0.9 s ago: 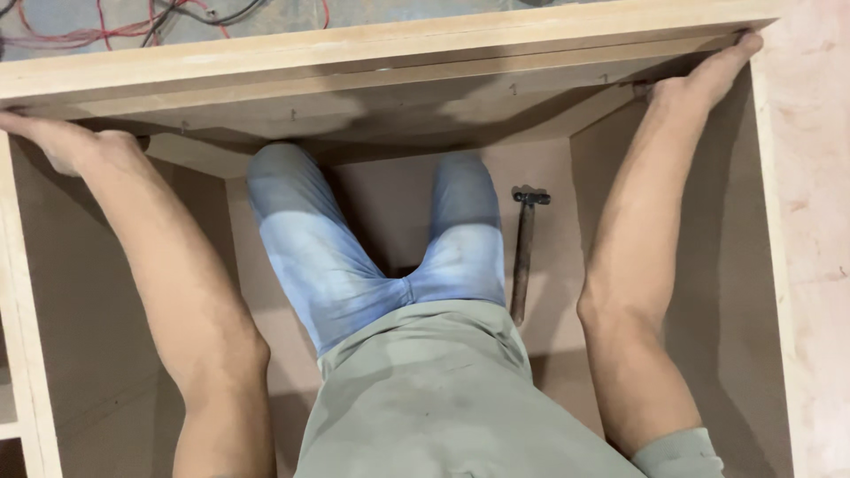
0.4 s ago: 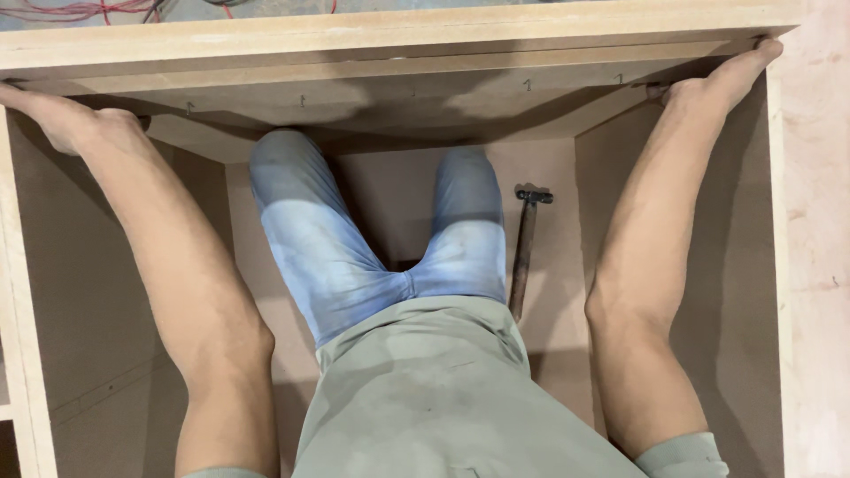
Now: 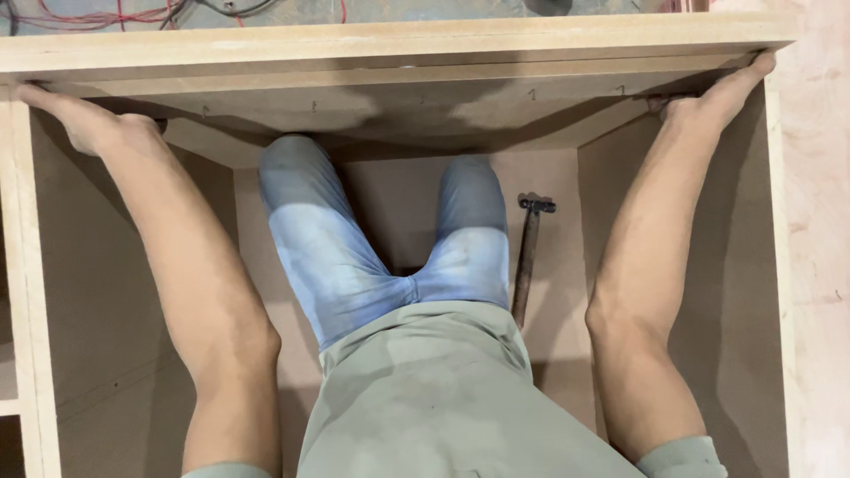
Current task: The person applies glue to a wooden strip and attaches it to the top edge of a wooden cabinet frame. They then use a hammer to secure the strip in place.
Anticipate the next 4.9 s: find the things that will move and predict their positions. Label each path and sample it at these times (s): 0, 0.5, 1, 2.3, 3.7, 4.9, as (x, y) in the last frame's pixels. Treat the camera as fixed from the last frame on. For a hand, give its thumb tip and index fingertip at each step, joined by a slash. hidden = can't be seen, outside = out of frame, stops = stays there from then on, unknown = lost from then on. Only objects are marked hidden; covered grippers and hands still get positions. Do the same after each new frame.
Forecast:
left hand: (18, 88)/(67, 87) (16, 90)/(56, 85) (350, 149)/(345, 134) (417, 134)/(445, 139) (448, 144)/(439, 130) (382, 153)/(359, 138)
right hand: (777, 61)/(746, 49) (742, 77)/(711, 70) (374, 123)/(330, 70) (500, 143)/(456, 126) (515, 156)/(486, 109) (424, 161)/(390, 120)

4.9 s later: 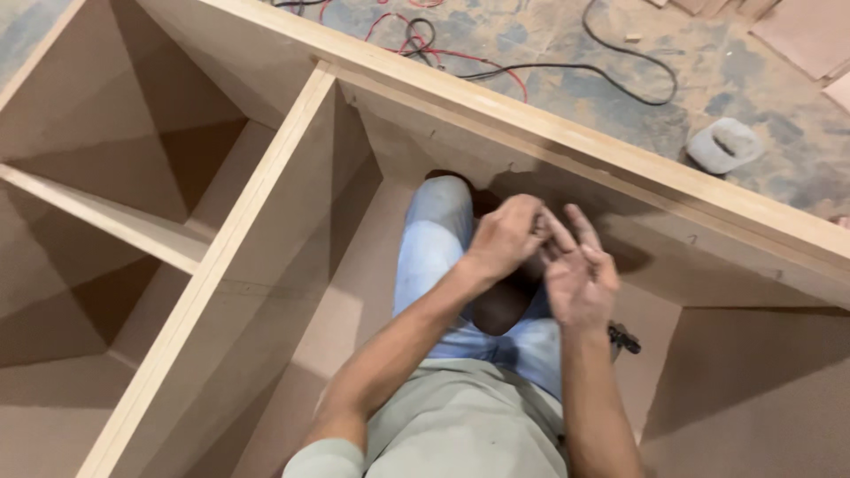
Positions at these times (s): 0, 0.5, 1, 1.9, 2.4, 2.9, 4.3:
ball-peen hammer with wooden handle: (616, 348) (616, 348) (616, 348) (616, 348) (616, 348) (626, 348) (669, 269)
left hand: (548, 226)/(539, 207) (508, 194)/(506, 199) (537, 195)/(537, 183) (565, 214)/(558, 213) (575, 211)/(575, 198) (561, 189)/(593, 137) (572, 185)/(602, 126)
right hand: (589, 248)/(570, 205) (577, 225)/(553, 181) (562, 236)/(578, 184) (619, 235)/(629, 211) (610, 341)/(622, 343) (609, 363)/(634, 363) (654, 275)/(663, 264)

